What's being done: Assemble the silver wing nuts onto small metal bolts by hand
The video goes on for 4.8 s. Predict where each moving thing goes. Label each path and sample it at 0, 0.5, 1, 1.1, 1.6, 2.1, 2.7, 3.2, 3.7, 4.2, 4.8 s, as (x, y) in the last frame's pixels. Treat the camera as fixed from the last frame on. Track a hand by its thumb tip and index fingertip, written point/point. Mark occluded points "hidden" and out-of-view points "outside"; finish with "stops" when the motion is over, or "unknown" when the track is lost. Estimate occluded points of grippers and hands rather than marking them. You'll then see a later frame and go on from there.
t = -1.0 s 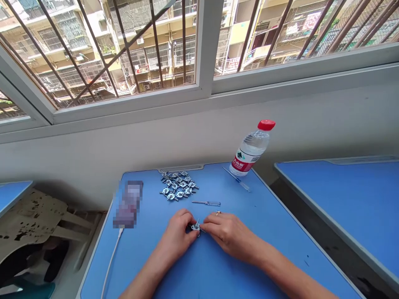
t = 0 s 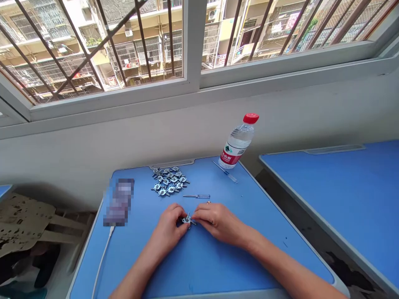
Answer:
small clear-handled screwdriver: (197, 196) (197, 196) (207, 200) (205, 206) (197, 211) (197, 211) (190, 211) (190, 212) (192, 212) stops
right hand: (197, 217)/(192, 222) (199, 199)/(194, 192) (201, 200)/(203, 204) (200, 205)/(202, 210) (195, 207)/(195, 215) (196, 210)/(195, 217) (194, 211)/(186, 207) (191, 211)/(192, 210) (198, 208)/(184, 200) (195, 206)/(187, 203) (195, 207)/(182, 199)

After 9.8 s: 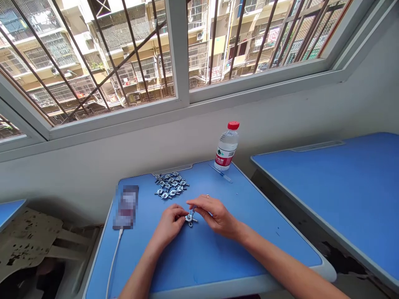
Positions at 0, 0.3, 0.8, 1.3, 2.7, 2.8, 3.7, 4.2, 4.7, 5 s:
right hand: (196, 209)/(186, 205) (195, 210)/(186, 208) (195, 210)/(187, 208) (195, 211)/(187, 208) (198, 204)/(187, 197) (198, 204)/(189, 201) (195, 202)/(195, 203) (196, 205)/(187, 199) (196, 202)/(191, 201) (196, 203)/(190, 201)

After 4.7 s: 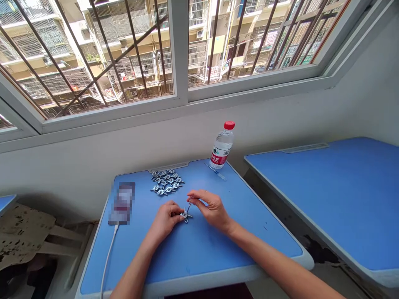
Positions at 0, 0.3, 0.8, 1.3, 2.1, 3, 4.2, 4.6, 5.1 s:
small clear-handled screwdriver: (189, 205) (189, 206) (189, 202) (189, 203) (190, 204) (191, 204) (197, 198) (191, 194) (193, 200)
left hand: (184, 218)/(186, 216) (184, 218)/(186, 216) (188, 218)/(183, 220) (184, 223)/(187, 196) (188, 218)/(188, 206) (187, 215)/(190, 209) (187, 215)/(183, 216) (187, 215)/(180, 221) (190, 214)/(180, 221)
right hand: (191, 198)/(186, 197) (191, 199)/(186, 198) (193, 198)/(186, 190) (194, 199)/(185, 192) (195, 200)/(187, 194) (193, 196)/(188, 196) (196, 191)/(192, 184) (191, 197)/(189, 192) (233, 186)/(231, 189)

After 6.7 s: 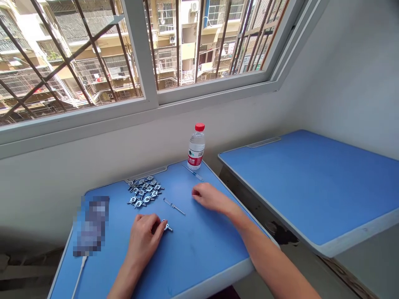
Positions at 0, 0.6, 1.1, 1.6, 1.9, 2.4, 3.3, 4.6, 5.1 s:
left hand: (165, 220)/(161, 228) (168, 218)/(170, 217) (167, 216)/(167, 215) (167, 217)/(167, 217) (167, 215)/(167, 216) (167, 215)/(167, 217) (158, 214)/(158, 213) (162, 235)/(164, 223) (166, 228)/(167, 226)
right hand: (192, 198)/(192, 203) (166, 216)/(167, 221) (166, 212)/(166, 219) (165, 213)/(167, 222) (165, 214)/(165, 223) (164, 214)/(165, 223) (183, 194)/(181, 199) (175, 202)/(176, 207) (175, 208)/(175, 208)

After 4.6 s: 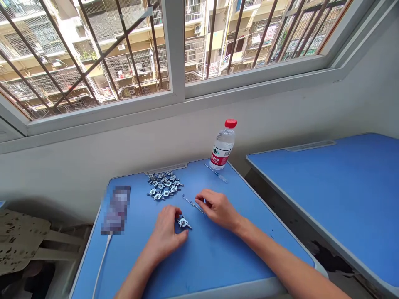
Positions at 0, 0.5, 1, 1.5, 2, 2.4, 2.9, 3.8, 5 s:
left hand: (182, 230)/(183, 219) (185, 224)/(186, 222) (177, 222)/(184, 209) (176, 223)/(183, 214) (175, 222)/(182, 219) (180, 224)/(183, 214) (177, 221)/(188, 208) (181, 217)/(179, 227) (182, 220)/(185, 225)
right hand: (197, 199)/(197, 205) (194, 205)/(195, 206) (198, 197)/(199, 199) (186, 222)/(185, 221) (185, 224)/(184, 224) (189, 210)/(186, 213) (190, 222)/(186, 214) (193, 212)/(194, 220) unknown

